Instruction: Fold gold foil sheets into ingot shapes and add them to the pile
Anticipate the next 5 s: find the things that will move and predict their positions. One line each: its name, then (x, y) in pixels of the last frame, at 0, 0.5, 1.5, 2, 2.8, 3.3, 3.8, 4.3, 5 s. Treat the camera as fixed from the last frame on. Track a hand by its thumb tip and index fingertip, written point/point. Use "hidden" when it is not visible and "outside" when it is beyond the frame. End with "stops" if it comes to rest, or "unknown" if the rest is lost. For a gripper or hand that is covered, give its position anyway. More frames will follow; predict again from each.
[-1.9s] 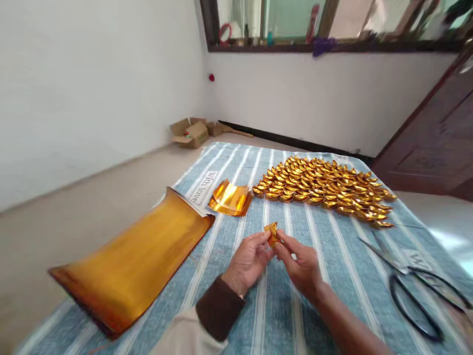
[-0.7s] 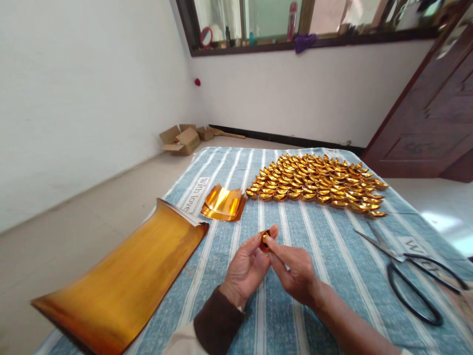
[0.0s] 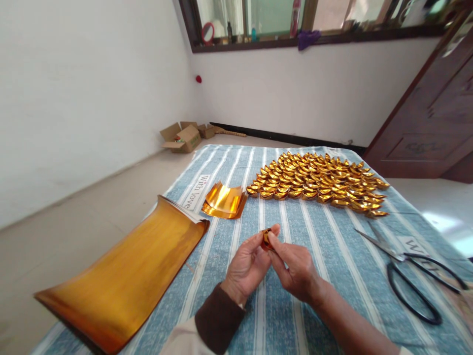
folded gold foil ingot: (267, 238) (265, 236) (268, 232) (269, 232) (276, 237) (275, 232) (271, 230) stops
left hand: (267, 232)/(271, 229) (264, 230)/(269, 226) (271, 237)/(273, 234) (271, 237)/(273, 234) (269, 238)/(271, 234) (271, 240)/(275, 234) (274, 243)/(272, 237) stops
right hand: (273, 254)/(268, 232) (273, 252)/(263, 236) (276, 244)/(272, 235) (276, 243)/(273, 238) (286, 235)/(280, 232) (280, 245)/(272, 235) (280, 245)/(271, 239) stops

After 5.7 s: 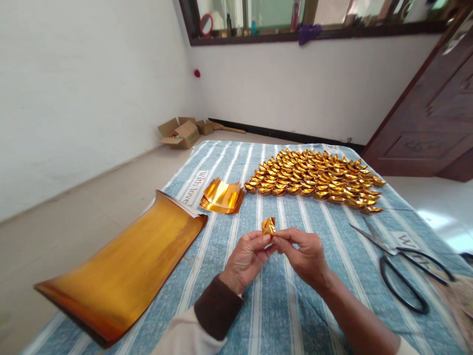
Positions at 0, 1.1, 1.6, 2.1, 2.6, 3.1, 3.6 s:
folded gold foil ingot: (269, 228) (276, 237) (277, 239) (277, 239) (276, 238) (274, 236) (285, 220)
left hand: (273, 239)/(270, 235) (271, 235)/(273, 238) (272, 237)/(276, 240) (272, 237)/(277, 237) (271, 236)/(276, 236) (270, 233)/(274, 232) (274, 222)/(270, 222)
right hand: (276, 238)/(270, 239) (285, 237)/(280, 245) (287, 239)/(283, 248) (288, 239)/(283, 247) (287, 238)/(282, 246) (285, 237)/(280, 243) (297, 221)/(293, 228)

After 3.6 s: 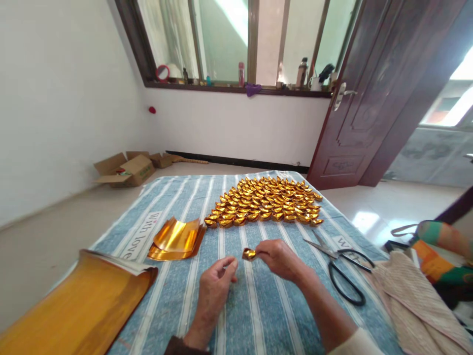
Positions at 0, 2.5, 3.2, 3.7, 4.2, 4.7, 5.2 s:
folded gold foil ingot: (249, 254) hidden hidden (316, 224) (314, 223) (313, 222) (309, 220)
left hand: (237, 260)/(236, 261) (239, 281)/(246, 284) (239, 275)/(244, 279) stops

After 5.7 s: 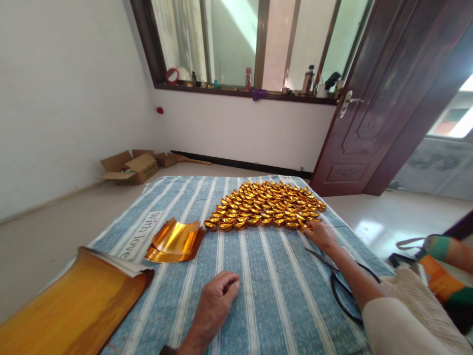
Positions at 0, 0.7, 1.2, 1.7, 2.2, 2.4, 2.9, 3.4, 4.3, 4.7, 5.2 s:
small gold foil sheet: (175, 240) (175, 240) (175, 240) (175, 240) (175, 240) (175, 240) (175, 240) (175, 240) (175, 240) (172, 247) (173, 250)
left hand: (239, 282)/(242, 285) (239, 282)/(242, 286) (239, 283)/(242, 286) (239, 282)/(242, 285) (239, 282)/(242, 284) (240, 281)/(243, 284) (239, 282)/(242, 284) (239, 282)/(242, 284) (235, 293)/(241, 300) (190, 265)/(196, 264) (160, 266)/(170, 262)
right hand: (305, 228)/(307, 230) (308, 228)/(305, 226) (298, 228)/(300, 231) (325, 233)/(324, 228) (317, 233)/(318, 233) (315, 231)/(316, 231) (314, 232)/(316, 228) (298, 231)/(301, 233) (264, 255)/(268, 260) (199, 262)/(197, 256) (195, 285)/(195, 276)

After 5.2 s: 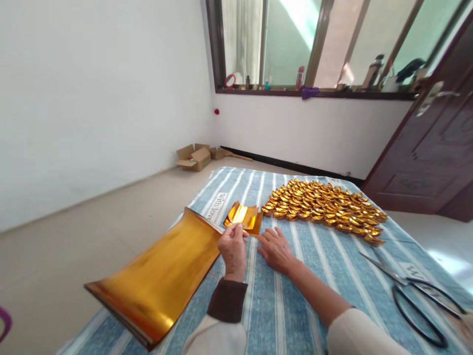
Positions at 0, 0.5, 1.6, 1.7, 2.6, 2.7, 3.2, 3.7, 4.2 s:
small gold foil sheet: (243, 217) (245, 219) (285, 259) (283, 259) (305, 257) (307, 266) (306, 267) (307, 263) (304, 261)
left hand: (241, 224)/(244, 224) (238, 229)/(239, 225) (270, 240)/(267, 251) (272, 238)/(267, 253) (281, 255)/(290, 255) (282, 264)/(294, 264) (291, 288)/(301, 269) (293, 266)/(301, 265) (316, 289)/(323, 278)
right hand: (258, 247)/(257, 241) (245, 240)/(245, 236) (298, 268)/(298, 271) (300, 257)/(302, 261) (329, 261)/(324, 261) (333, 271)/(324, 269) (328, 277)/(326, 278) (325, 270)/(322, 271) (319, 262)/(321, 266)

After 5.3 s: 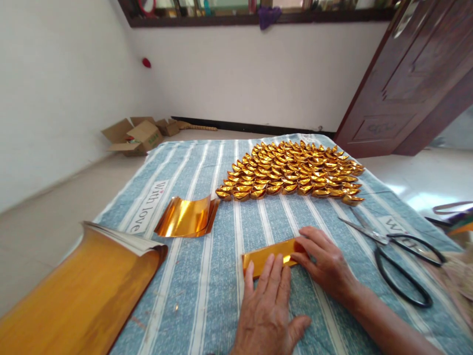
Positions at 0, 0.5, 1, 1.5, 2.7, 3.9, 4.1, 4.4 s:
left hand: (306, 317)/(294, 268) (305, 316)/(292, 268) (309, 316)/(291, 268) (307, 316)/(292, 269) (307, 321)/(292, 269) (298, 315)/(292, 269) (289, 312)/(288, 274) (276, 299)/(281, 277)
right hand: (296, 252)/(293, 242) (292, 257)/(289, 256) (292, 258)/(291, 260) (293, 259)/(290, 259) (294, 262)/(290, 261) (292, 256)/(291, 257) (294, 256)/(292, 256) (298, 254)/(292, 252)

